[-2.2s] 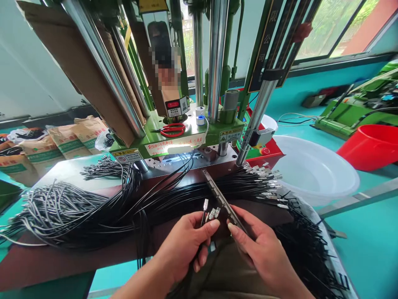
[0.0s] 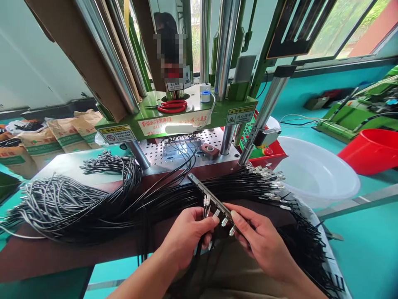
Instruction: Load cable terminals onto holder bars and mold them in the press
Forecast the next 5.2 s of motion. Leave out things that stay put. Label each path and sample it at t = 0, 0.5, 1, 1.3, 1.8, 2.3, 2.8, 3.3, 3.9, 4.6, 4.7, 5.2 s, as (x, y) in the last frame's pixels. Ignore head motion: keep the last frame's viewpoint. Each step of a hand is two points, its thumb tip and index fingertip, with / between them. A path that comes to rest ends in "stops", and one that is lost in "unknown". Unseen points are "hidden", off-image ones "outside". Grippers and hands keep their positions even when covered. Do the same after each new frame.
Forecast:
bunch of black cables with terminals: (203, 238) (201, 241) (198, 240) (197, 240) (195, 238) (196, 241) (191, 244) (190, 241) (190, 243) (190, 243) (190, 243) (192, 246)
left hand: (221, 219)/(216, 223) (222, 218)/(215, 223) (213, 212)/(207, 217) (214, 213)/(208, 220) (215, 212)/(207, 219) (217, 211)/(209, 218) (201, 200)/(198, 205) (198, 200)/(196, 205) (204, 208)/(202, 215) (205, 208)/(201, 217) (206, 207)/(200, 217) (199, 200)/(201, 207)

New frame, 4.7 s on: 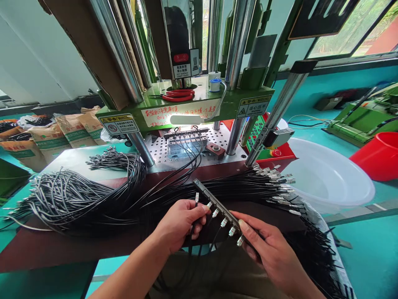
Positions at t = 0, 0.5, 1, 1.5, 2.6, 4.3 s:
metal holder bar: (220, 208) (222, 210) (221, 211) (220, 212) (206, 223) (199, 224)
bunch of black cables with terminals: (195, 244) (197, 246) (196, 250) (195, 251) (207, 263) (204, 232)
bunch of black cables with terminals: (181, 174) (181, 174) (181, 174) (181, 174) (175, 176) (189, 163)
left hand: (211, 208)/(205, 218) (204, 201)/(206, 207) (203, 205)/(202, 217) (204, 206)/(202, 217) (170, 166)/(170, 173) (196, 158)/(197, 159)
right hand: (239, 223)/(228, 212) (241, 224)/(230, 212) (240, 224)/(230, 214) (239, 226)/(228, 215) (225, 232)/(216, 229) (196, 154)/(198, 158)

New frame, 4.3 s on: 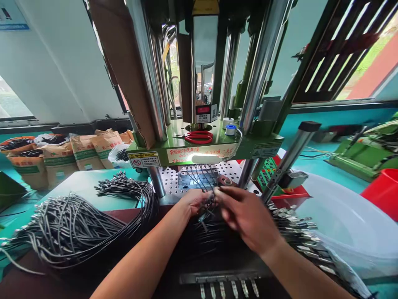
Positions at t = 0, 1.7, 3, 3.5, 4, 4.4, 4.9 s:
metal holder bar: (221, 277) (221, 277) (221, 277) (221, 277) (223, 275) (226, 244) (202, 169)
metal holder bar: (198, 167) hidden (197, 204) stops
bunch of black cables with terminals: (229, 292) (229, 292) (229, 292) (229, 292) (231, 298) (241, 276) (212, 191)
bunch of black cables with terminals: (204, 196) (203, 197) (139, 198) (145, 197) (142, 200) hidden hidden
left hand: (212, 191)/(212, 192) (208, 186)/(211, 182) (133, 183)/(136, 181) (136, 184)/(140, 186) (125, 189)/(132, 184) (190, 227)/(192, 219) (184, 167)/(183, 171)

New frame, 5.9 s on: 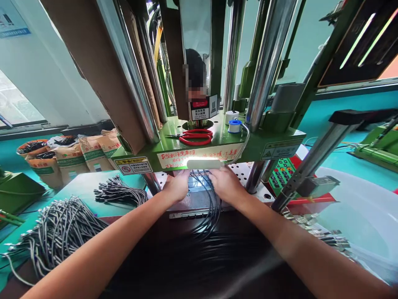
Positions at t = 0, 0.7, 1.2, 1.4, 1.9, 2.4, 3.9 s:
bunch of black cables with terminals: (211, 205) (211, 219) (213, 212) (213, 212) (213, 206) (215, 209) (213, 212)
right hand: (212, 173)/(209, 173) (195, 181)/(199, 178) unknown

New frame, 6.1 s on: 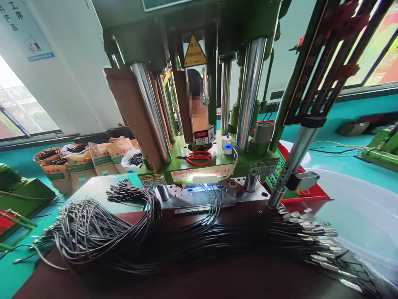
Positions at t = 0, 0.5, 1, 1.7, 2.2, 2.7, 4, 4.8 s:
bunch of black cables with terminals: (213, 208) (213, 208) (201, 216) (198, 209) stops
bunch of black cables with terminals: hidden hidden hidden hidden (200, 219) (199, 218) (204, 216) (274, 286)

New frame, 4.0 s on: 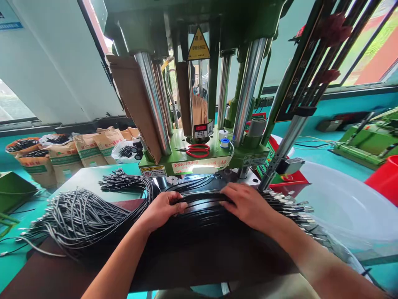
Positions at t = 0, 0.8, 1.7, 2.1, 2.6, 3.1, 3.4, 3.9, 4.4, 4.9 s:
bunch of black cables with terminals: (202, 199) (265, 249) (247, 246) (250, 247) (251, 250) (251, 258) (250, 255) (249, 253) (247, 255) (249, 260)
left hand: (188, 203)/(184, 206) (243, 280)/(241, 267) (251, 250)/(254, 248) (251, 249)/(252, 252) (251, 242)/(245, 240) (250, 238)/(247, 235) (243, 238)/(244, 234) (248, 243)/(237, 240) (258, 248)/(234, 241) (258, 247)/(247, 244)
right hand: (223, 201)/(224, 199) (305, 238)/(297, 227) (230, 212)/(231, 211) (232, 213)/(231, 208) (235, 213)/(230, 212) (231, 225)/(223, 225) (233, 218)/(230, 222) (232, 214)/(225, 213) (228, 216)/(226, 218) (227, 214)/(227, 222)

